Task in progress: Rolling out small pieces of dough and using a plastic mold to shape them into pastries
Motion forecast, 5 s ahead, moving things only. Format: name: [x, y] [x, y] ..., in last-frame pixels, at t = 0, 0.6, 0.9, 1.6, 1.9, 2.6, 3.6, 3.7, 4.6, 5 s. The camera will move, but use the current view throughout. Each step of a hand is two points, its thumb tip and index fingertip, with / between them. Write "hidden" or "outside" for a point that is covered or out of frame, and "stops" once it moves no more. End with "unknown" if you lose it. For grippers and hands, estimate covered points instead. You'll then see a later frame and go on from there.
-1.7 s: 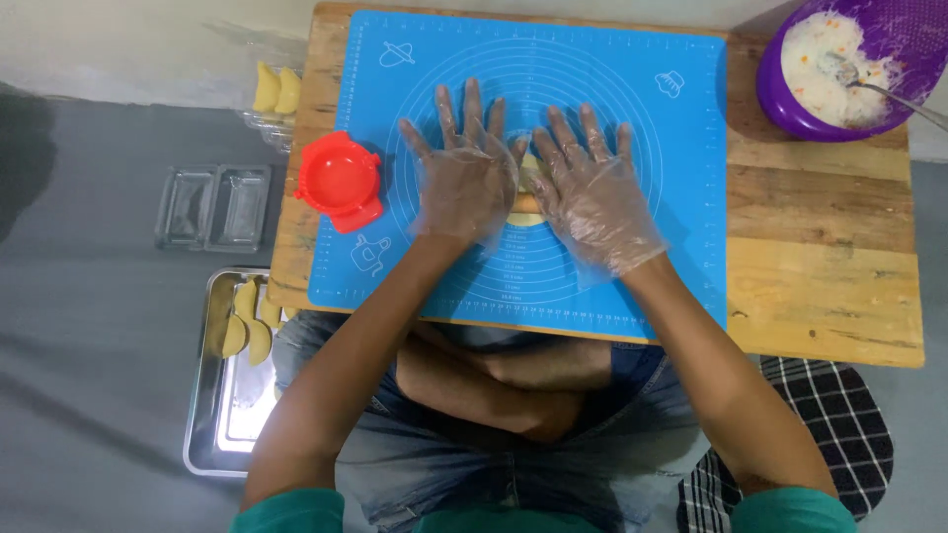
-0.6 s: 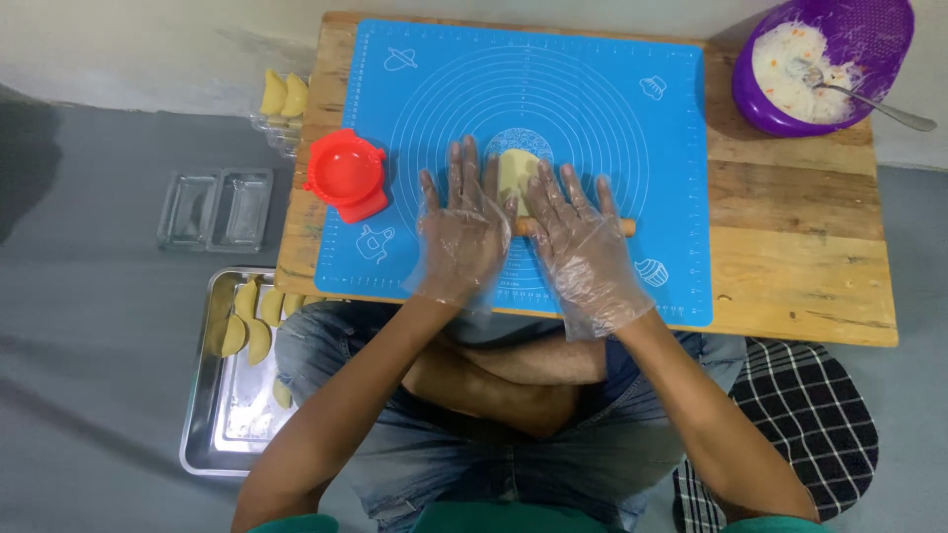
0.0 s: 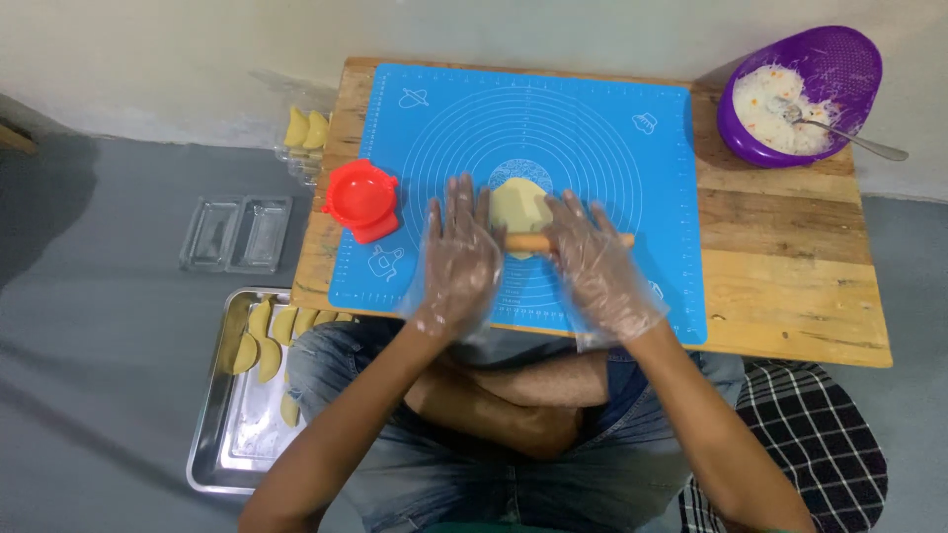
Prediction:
wooden rolling pin: [533, 241] [523, 205] [524, 192] [528, 161] [526, 145] [521, 129] [524, 119] stops
flat piece of pale dough: [520, 215] [522, 217] [523, 217] [523, 213] [520, 204] [519, 206] [552, 200] [539, 201] [512, 200] [514, 194]
left hand: [506, 229]/[488, 191] [508, 167]/[482, 130] [513, 145]/[486, 107] [502, 80]/[487, 46] [496, 50]/[486, 42] [498, 178]/[488, 181] [532, 202]/[526, 205] [512, 192]/[514, 182] [465, 167]/[450, 178] [495, 216]/[492, 186]
right hand: [545, 254]/[545, 231] [529, 170]/[552, 124] [526, 142]/[546, 97] [540, 77]/[542, 61] [553, 54]/[552, 60] [532, 161]/[516, 138] [569, 159]/[564, 170] [565, 168]/[555, 174] [541, 193]/[533, 171] [550, 160]/[537, 115]

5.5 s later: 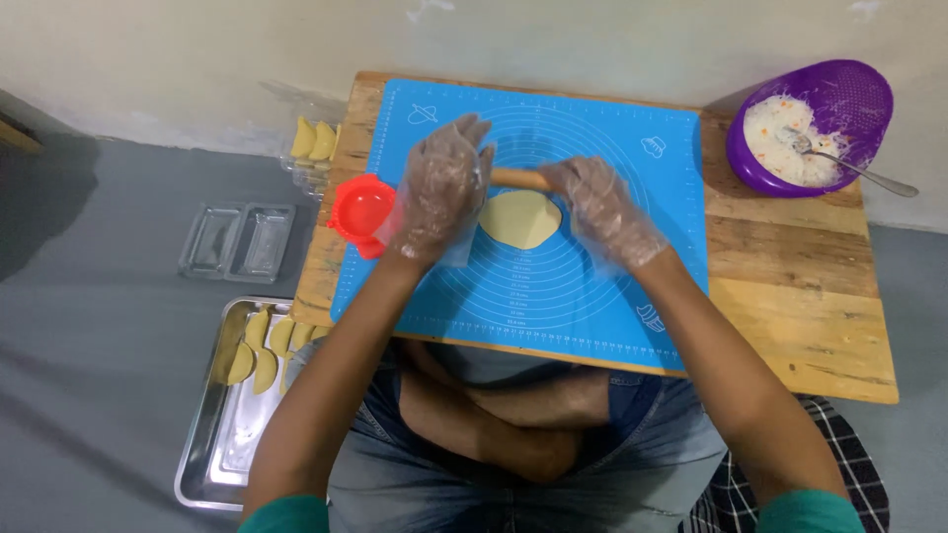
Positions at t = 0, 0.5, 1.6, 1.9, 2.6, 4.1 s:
wooden rolling pin: [520, 179] [526, 213] [526, 242] [526, 249] [523, 274] [524, 185]
left hand: [497, 147]/[486, 125] [513, 155]/[498, 150] [512, 201]/[490, 159] [515, 213]/[493, 173] [496, 247]/[475, 210] [490, 140]/[490, 125]
right hand: [559, 195]/[533, 172] [550, 197]/[541, 186] [544, 232]/[536, 189] [547, 242]/[537, 199] [545, 282]/[551, 262] [531, 124]/[534, 98]

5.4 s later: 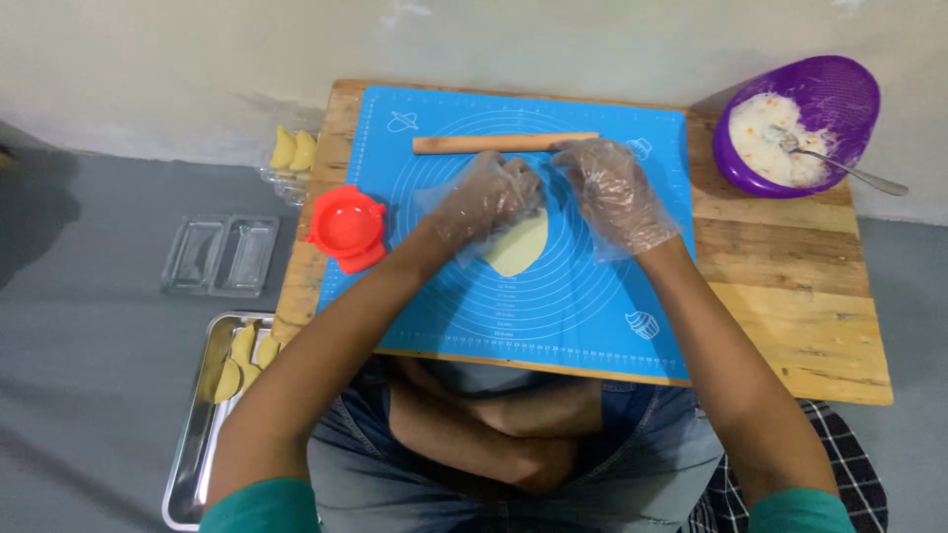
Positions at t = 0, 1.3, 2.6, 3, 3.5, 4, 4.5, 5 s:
wooden rolling pin: [505, 144] [505, 144] [505, 144] [505, 144] [505, 144] [505, 144] [498, 162] [523, 230]
flat piece of pale dough: [514, 237] [493, 232] [499, 246] [501, 237] stops
left hand: [516, 181]/[516, 177] [520, 188]/[518, 181] [488, 212]/[479, 208] [492, 197]/[486, 194] [484, 199]/[477, 196] [472, 176]/[447, 181] [491, 116]/[472, 106] [557, 156]/[532, 148]
right hand: [562, 163]/[554, 158] [499, 215]/[499, 213] [517, 245]/[515, 238] [518, 229]/[520, 233] [539, 227]/[552, 219] [541, 180]/[529, 167] [530, 175]/[534, 191] [545, 242]/[531, 223]

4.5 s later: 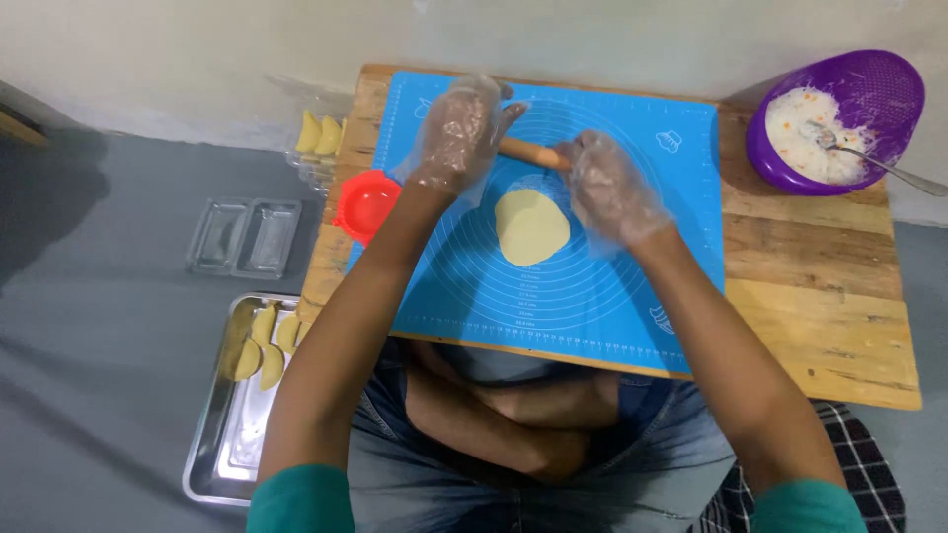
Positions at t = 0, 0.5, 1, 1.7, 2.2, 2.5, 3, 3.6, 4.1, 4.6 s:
wooden rolling pin: [529, 152] [553, 222] [538, 228] [527, 246] [518, 250] [513, 256] [504, 266] [492, 269] [526, 240] [522, 246]
left hand: [525, 105]/[505, 95] [590, 148]/[563, 139] [575, 158]/[560, 109] [557, 186]/[555, 141] [541, 196]/[546, 152] [533, 201]/[541, 158] [508, 213]/[514, 170] [506, 213]/[494, 175] [538, 189]/[518, 151] [526, 195]/[514, 148]
right hand: [560, 166]/[563, 183] [575, 235]/[564, 215] [559, 247]/[556, 237] [557, 277]/[530, 256] [541, 264]/[558, 280] [537, 276]/[526, 257] [504, 299]/[510, 281] [519, 306]/[506, 288] [563, 257]/[542, 241] [551, 263]/[540, 255]

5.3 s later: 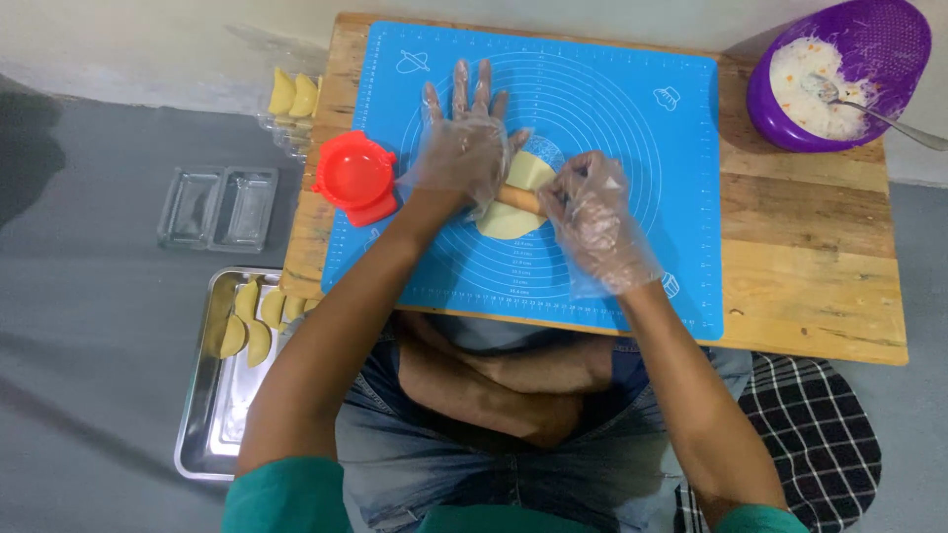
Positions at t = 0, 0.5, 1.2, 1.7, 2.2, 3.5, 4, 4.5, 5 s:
wooden rolling pin: [514, 197] [519, 177] [533, 161] [544, 144] [543, 130] [525, 177] [510, 163] [500, 156] [489, 148]
left hand: [527, 138]/[509, 85] [534, 81]/[510, 38] [541, 100]/[530, 57] [544, 61]/[527, 22] [528, 61]/[531, 41] [517, 143]/[481, 106] [494, 120]/[456, 93] [482, 108]/[444, 96] [461, 91]/[438, 83]
right hand: [542, 186]/[559, 177] [534, 147]/[551, 122] [546, 116]/[561, 100] [576, 61]/[583, 73] [540, 102]/[552, 122] [508, 116]/[507, 77] [490, 90]/[491, 68] [479, 68]/[489, 63] [468, 101]/[467, 62]

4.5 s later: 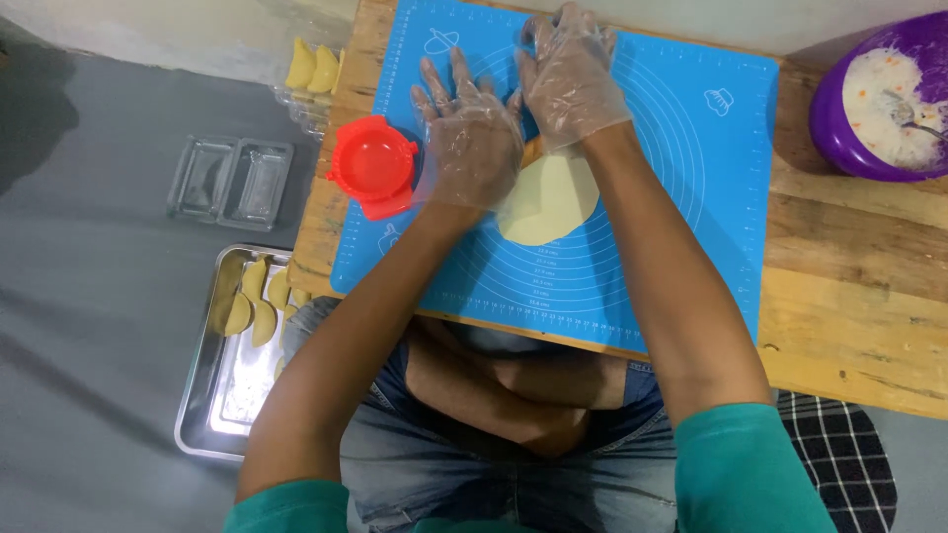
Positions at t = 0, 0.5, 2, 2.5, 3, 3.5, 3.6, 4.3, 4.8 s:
wooden rolling pin: [533, 150] [522, 140] [537, 178] [517, 183] [498, 176] [475, 171] [474, 170] [523, 181] [557, 214]
left hand: [519, 96]/[478, 79] [498, 76]/[473, 64] [591, 284]/[585, 215] [565, 275]/[550, 202] [524, 259]/[509, 193] [489, 244]/[467, 180] [476, 229]/[459, 191] [481, 193]/[473, 182] [591, 128]/[554, 60]
right hand: [520, 51]/[531, 45] [503, 86]/[506, 42] [552, 108]/[531, 99] [489, 104]/[459, 58] [443, 90]/[416, 47] [400, 58]/[388, 47] [408, 32]/[390, 30] [562, 190]/[559, 172] [592, 227]/[582, 205]

